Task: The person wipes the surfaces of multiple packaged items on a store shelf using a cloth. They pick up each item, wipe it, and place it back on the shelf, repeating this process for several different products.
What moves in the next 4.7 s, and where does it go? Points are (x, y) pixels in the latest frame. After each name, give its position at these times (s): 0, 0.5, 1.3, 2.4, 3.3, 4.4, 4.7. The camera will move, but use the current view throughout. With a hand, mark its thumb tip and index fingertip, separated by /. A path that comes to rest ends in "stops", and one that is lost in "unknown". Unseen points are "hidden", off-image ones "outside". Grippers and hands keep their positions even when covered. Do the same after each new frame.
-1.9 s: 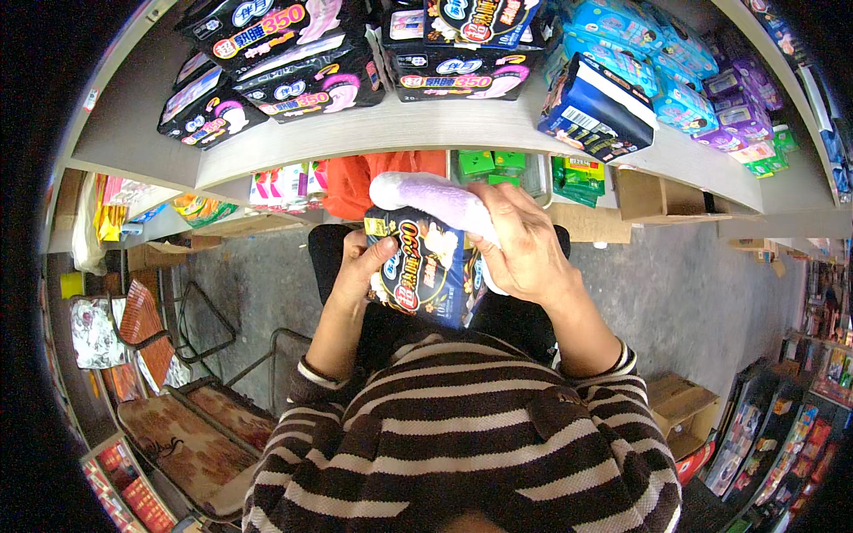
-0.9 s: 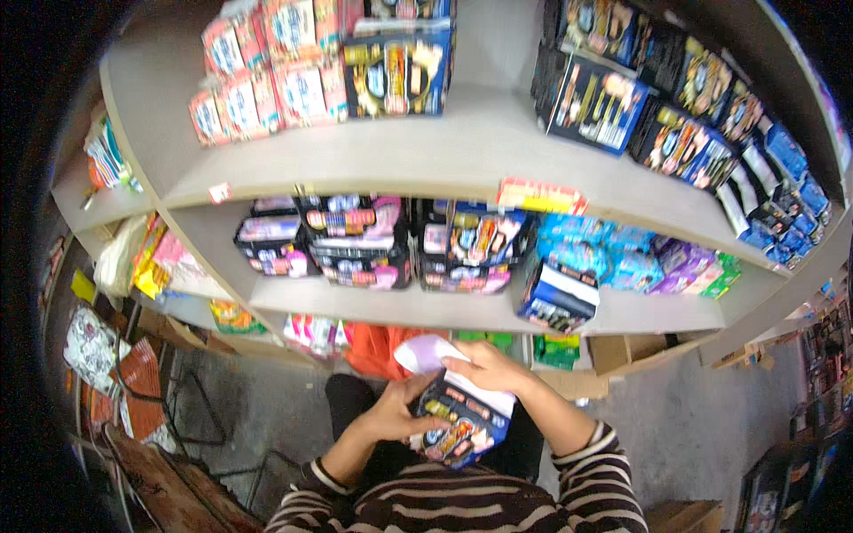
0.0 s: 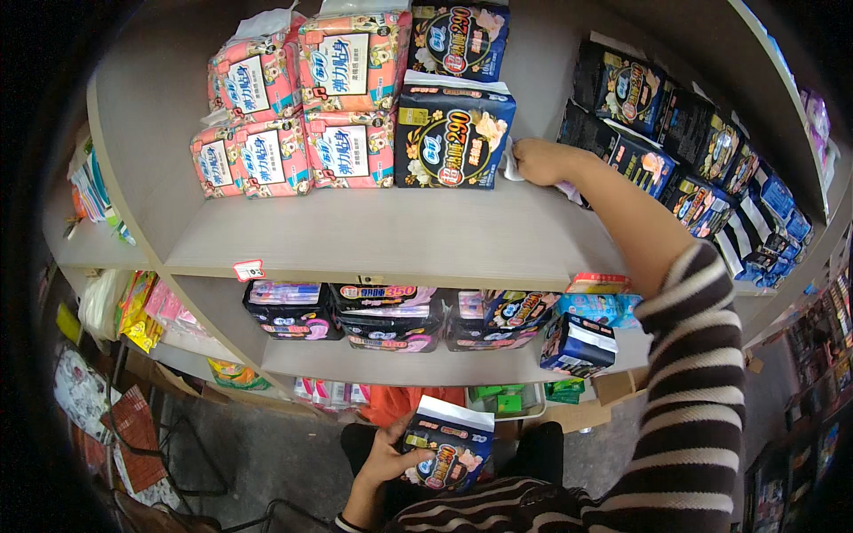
white and purple cloth: (517, 163) (514, 185) (638, 234) (639, 239) (638, 240) (639, 236) (689, 313)
dark blue sanitary pad pack: (446, 446) (431, 448) (574, 181) (578, 165) (555, 130) (550, 135) (550, 135)
dark blue sanitary pad pack: (624, 84) (624, 84) (624, 84) (624, 84) (624, 84) (643, 61) (470, 390)
left hand: (432, 453)/(422, 412) (413, 460)/(406, 420) (545, 187)/(461, 117) (535, 170)/(554, 116) (556, 99)/(536, 77) (579, 7)/(578, 13) (372, 410)/(389, 345)
right hand: (522, 169)/(517, 166) (534, 198)/(530, 198) (660, 247)/(652, 237) (663, 252)/(655, 243) (658, 255)/(651, 240) (661, 247)/(658, 247) (702, 332)/(712, 313)

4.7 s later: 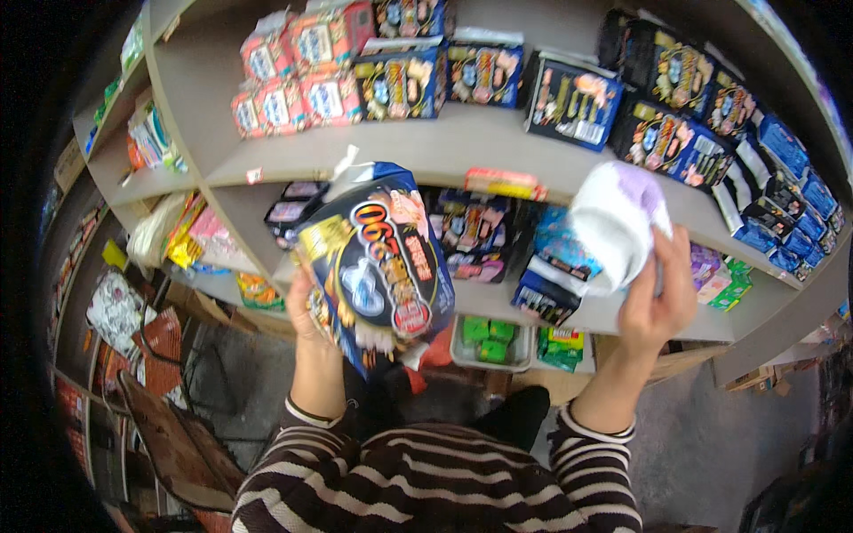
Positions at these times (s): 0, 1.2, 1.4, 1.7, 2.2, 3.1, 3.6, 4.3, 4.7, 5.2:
white and purple cloth: (617, 224) (458, 325) (417, 330) (410, 321) (478, 335) (440, 364) (448, 364) (457, 342) (444, 407) (431, 385)
dark blue sanitary pad pack: (376, 264) (417, 373) (427, 381) (426, 375) (392, 364) (395, 367) (401, 372) (404, 369) (427, 353) (436, 376)
left hand: (296, 259)/(329, 225) (406, 394)/(398, 332) (416, 401)/(413, 338) (411, 400)/(411, 336) (367, 357)/(374, 337) (381, 363)/(384, 348) (384, 366)/(387, 351) (374, 345)/(395, 342) (373, 337)/(379, 320) (386, 367)/(415, 365)
right hand: (643, 253)/(647, 224) (460, 327)/(460, 326) (434, 344)/(433, 320) (434, 333)/(428, 319) (482, 338)/(481, 323) (446, 385)/(429, 350) (453, 378)/(438, 346) (460, 336)/(458, 315) (449, 358)/(443, 350) (449, 369)/(448, 346)

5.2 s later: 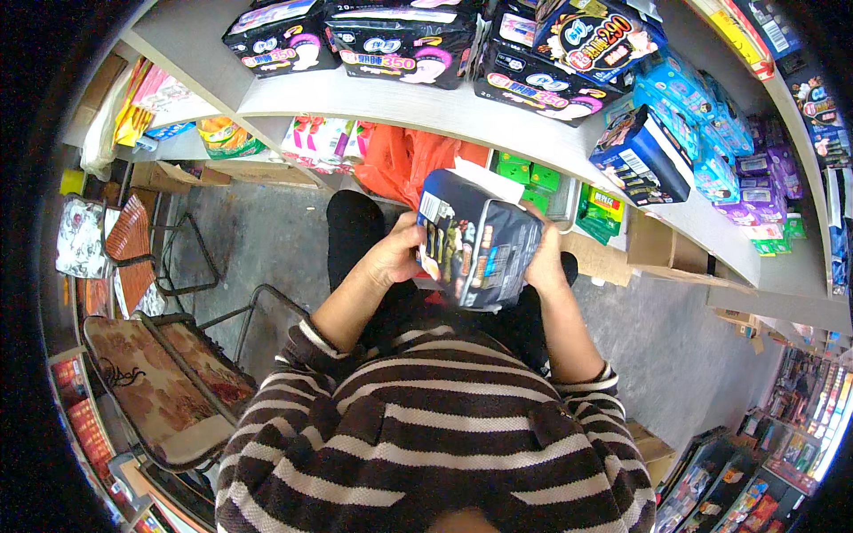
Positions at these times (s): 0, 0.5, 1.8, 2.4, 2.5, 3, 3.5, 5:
white and purple cloth: (479, 261) (471, 228) (529, 161) (511, 216) (532, 239) (484, 200) (510, 238) outside
dark blue sanitary pad pack: (477, 240) (457, 182) (440, 263) (454, 235) (451, 226) (431, 274) (453, 368) hidden
left hand: (409, 228)/(446, 221) (427, 201)/(454, 196) (393, 205)/(423, 185) (441, 236)/(439, 214) (420, 221)/(430, 206) (456, 270)/(508, 306) (489, 256)/(530, 272) unknown
right hand: (494, 231)/(496, 199) (454, 279)/(423, 252) (547, 161)/(551, 105) (495, 266)/(478, 242) (535, 268)/(534, 237) (543, 309)/(491, 189) (545, 423)/(523, 254) unknown

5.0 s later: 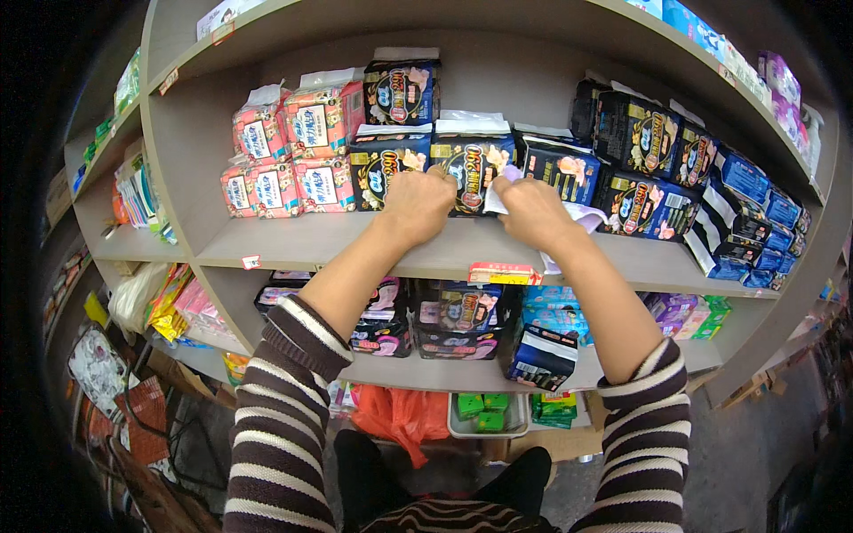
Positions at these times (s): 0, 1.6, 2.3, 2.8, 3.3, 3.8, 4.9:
white and purple cloth: (513, 197) (587, 208) (625, 241) (538, 406) (472, 416) (439, 438) (444, 432)
dark blue sanitary pad pack: (560, 171) (552, 208) (575, 215) (487, 383) (438, 450) (433, 475) (427, 464)
left hand: (439, 196)/(439, 192) (520, 251)/(509, 174) (582, 185)/(547, 186) (439, 387)/(436, 361) (411, 456)/(421, 442) (432, 475)/(425, 447) (398, 442)/(425, 440)
right hand: (506, 215)/(504, 191) (592, 231)/(591, 177) (630, 215)/(624, 214) (535, 391)/(533, 356) (457, 431)/(454, 400) (423, 463)/(404, 430) (437, 424)/(441, 410)

